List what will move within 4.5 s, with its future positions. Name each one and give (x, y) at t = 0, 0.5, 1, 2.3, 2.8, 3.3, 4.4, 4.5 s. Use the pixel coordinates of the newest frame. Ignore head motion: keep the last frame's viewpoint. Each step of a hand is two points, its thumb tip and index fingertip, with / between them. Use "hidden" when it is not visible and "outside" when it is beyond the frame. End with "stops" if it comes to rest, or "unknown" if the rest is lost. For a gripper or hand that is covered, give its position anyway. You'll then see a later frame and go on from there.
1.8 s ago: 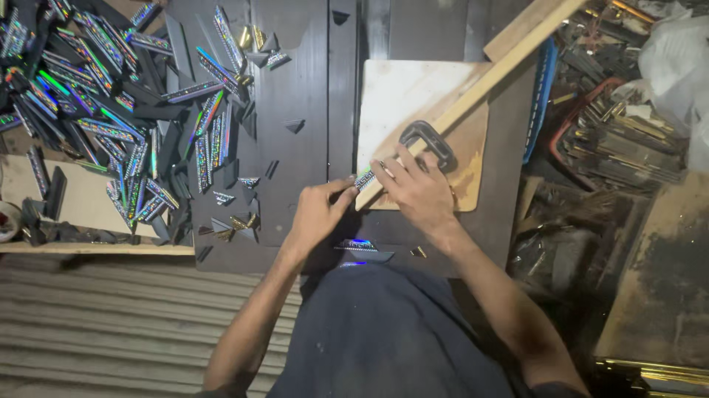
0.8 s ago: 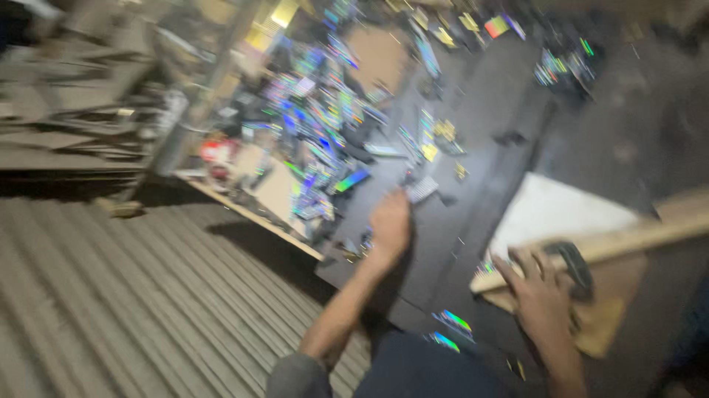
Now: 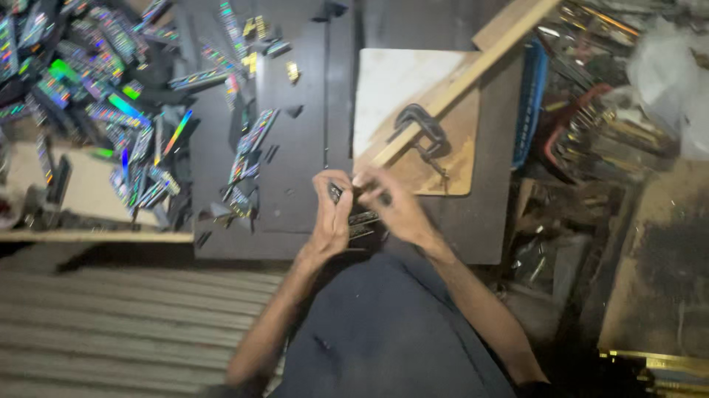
wooden cutting jig with C-clamp: (417, 124) (417, 124) (423, 123) (422, 121) (416, 105) (393, 119) (412, 65) (417, 20)
holographic frame strip: (336, 192) (350, 175) (370, 161) hidden hidden hidden hidden hidden
holographic frame strip: hidden hidden hidden (368, 158) (363, 138) hidden hidden hidden
holographic frame strip: hidden hidden hidden hidden (241, 158) hidden (349, 108) (361, 62)
left hand: (348, 190)/(344, 181) (344, 184)/(341, 171) (369, 168)/(362, 170) (365, 165)/(362, 164) (243, 178)/(235, 167) (314, 96)/(313, 77) (310, 136)/(305, 134) (264, 122)/(253, 117)
right hand: (365, 198)/(369, 171) (367, 184)/(367, 180) (392, 173)/(378, 151) (392, 171)/(376, 147) (379, 145)/(367, 118) (353, 201)/(346, 197) (375, 112)/(366, 89) (376, 74)/(369, 56)

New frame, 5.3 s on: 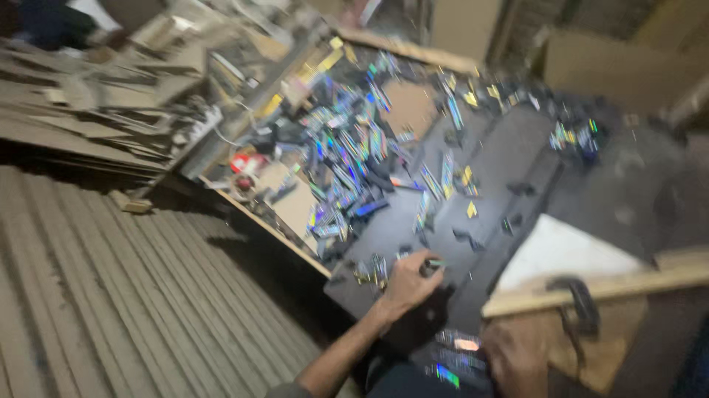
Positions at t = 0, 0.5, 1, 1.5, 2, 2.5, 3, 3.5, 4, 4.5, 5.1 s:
wooden cutting jig with C-clamp: (569, 296) (569, 296) (597, 268) (576, 312) (574, 306) (574, 306) (587, 271) (575, 311) (576, 304) (576, 305) (599, 260)
holographic frame strip: (430, 266) (478, 299) (510, 272) hidden hidden hidden hidden hidden hidden hidden hidden
holographic frame strip: hidden hidden (425, 227) (420, 221) (471, 316) (490, 300) (508, 273) (505, 312) (504, 310) (484, 335) hidden
holographic frame strip: hidden hidden hidden hidden hidden hidden hidden hidden (422, 225) (480, 292) (511, 267)
left hand: (444, 268)/(438, 256) (468, 301)/(467, 294) (464, 272)/(450, 275) (427, 228)/(410, 218) (483, 319)/(476, 311) (472, 306)/(473, 295) (467, 270)/(464, 269) (426, 193)/(414, 170) (434, 227)/(422, 215) (461, 290)/(465, 274) (459, 282)/(456, 277)
right hand: (479, 341)/(484, 325) (517, 353)/(522, 342) (540, 278)/(539, 257) (513, 330)/(506, 307) (480, 343)/(492, 321) (527, 327)/(534, 309) (540, 288)/(540, 266) (524, 333)/(520, 307) (518, 325)/(511, 308) (499, 357)/(505, 342) (548, 284)/(544, 261)

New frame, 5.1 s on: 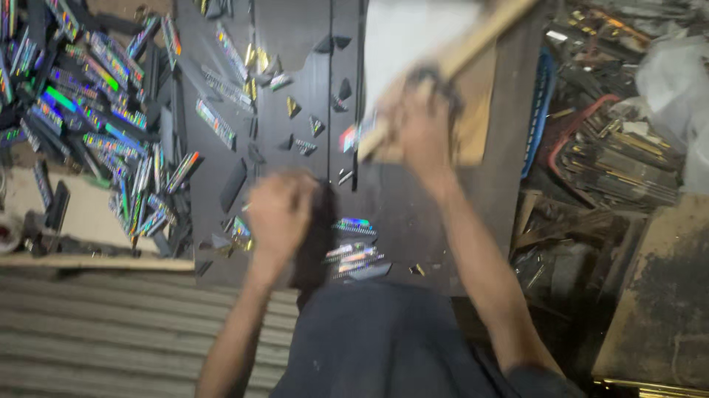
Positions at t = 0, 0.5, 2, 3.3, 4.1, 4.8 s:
wooden cutting jig with C-clamp: (428, 82) (422, 145) (423, 118) (421, 137) (422, 140) (423, 143)
holographic frame strip: (354, 133) (368, 198) hidden hidden hidden hidden
holographic frame strip: (233, 185) (232, 162) (364, 161) hidden hidden hidden
holographic frame strip: (216, 124) (216, 124) (200, 113) (361, 176) (370, 196) hidden
holographic frame strip: hidden hidden hidden hidden (252, 145) (335, 181)
left hand: (308, 185)/(303, 181) (233, 174)/(220, 164) (235, 128)/(202, 107) (347, 194)/(341, 189) (249, 155)/(240, 146) (326, 196)/(322, 182)
right hand: (394, 131)/(382, 108) (379, 193)/(373, 179) (383, 159)/(375, 142) (387, 176)/(375, 153) (378, 192)/(376, 184) (387, 207)/(386, 195)

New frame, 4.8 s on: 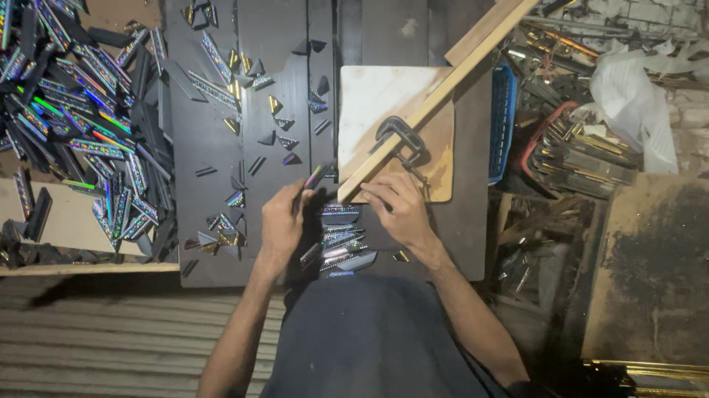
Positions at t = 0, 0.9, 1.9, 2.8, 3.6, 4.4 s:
wooden cutting jig with C-clamp: (397, 134) (395, 118) (395, 135) stops
holographic frame strip: (317, 177) (344, 160) hidden hidden hidden hidden
holographic frame strip: hidden hidden (203, 146) (344, 175) (343, 174) hidden
holographic frame strip: hidden hidden hidden (206, 145) (212, 132) (332, 177)
left hand: (309, 192)/(304, 179) (220, 89)/(206, 73) (222, 129)/(201, 114) (335, 184)/(331, 178) (209, 140)/(200, 140) (316, 187)/(314, 178)
right hand: (367, 197)/(366, 185) (366, 155)/(350, 140) (357, 218)/(346, 215) (372, 185)/(369, 170) (367, 186)/(349, 162) (373, 183)/(370, 169)

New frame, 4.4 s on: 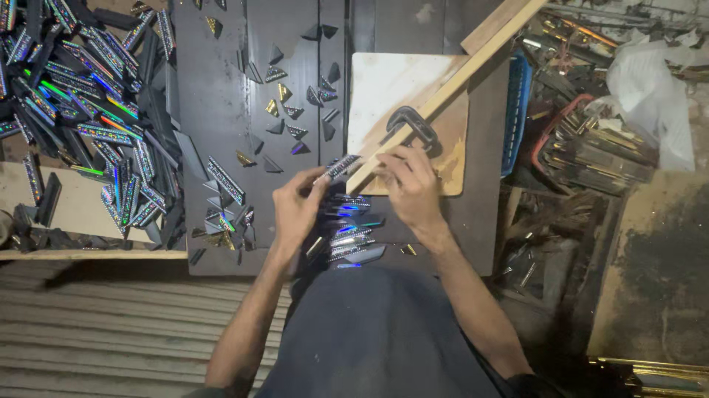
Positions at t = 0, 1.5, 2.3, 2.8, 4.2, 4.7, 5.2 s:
holographic frame strip: (225, 180) (341, 176) (353, 159) hidden hidden hidden hidden
holographic frame strip: hidden (209, 150) (209, 158) (306, 172) (365, 174) hidden hidden
left hand: (325, 177)/(323, 168) (330, 184)/(326, 178) (214, 167)/(217, 148) (298, 182)/(298, 174) (325, 262)/(336, 246) (357, 260)/(362, 211) (355, 255)/(358, 217)
right hand: (383, 174)/(381, 160) (373, 202)/(370, 188) (373, 163)/(359, 138) (355, 224)/(355, 201) (374, 168)/(368, 154) (386, 202)/(383, 191) (401, 236)/(401, 228)

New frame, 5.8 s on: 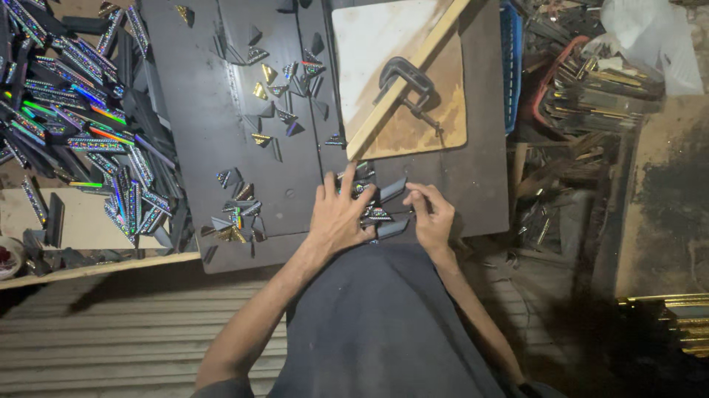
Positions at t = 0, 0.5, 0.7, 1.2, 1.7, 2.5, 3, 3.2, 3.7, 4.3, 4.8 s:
large bunch of holographic strips: (361, 201) (365, 201) (368, 197) (302, 178) (289, 240) (284, 238) (268, 243) (266, 247) (257, 257) (419, 200) (555, 95)
small bunch of holographic strips: hidden hidden hidden (391, 195) (390, 234) (361, 239) (351, 204) (353, 207) (319, 235) (557, 157) hidden
left hand: (369, 229)/(372, 187) (364, 220)/(369, 178) (366, 215)/(367, 170) (324, 189)/(293, 159) (302, 237)/(272, 216) (301, 235)/(268, 215) (283, 238)/(251, 219) (279, 241)/(248, 224) (260, 252)/(240, 230) (424, 196)/(418, 170) (587, 72)/(552, 73)
right hand: (413, 190)/(408, 183) (417, 189)/(414, 181) (420, 186)/(415, 179) (388, 202)/(391, 182) (397, 244)/(388, 229) (379, 243)/(360, 235) (360, 199)/(348, 185) (357, 209)/(346, 200) (329, 243)/(318, 234) (570, 133)/(569, 134) (568, 183)/(542, 181)

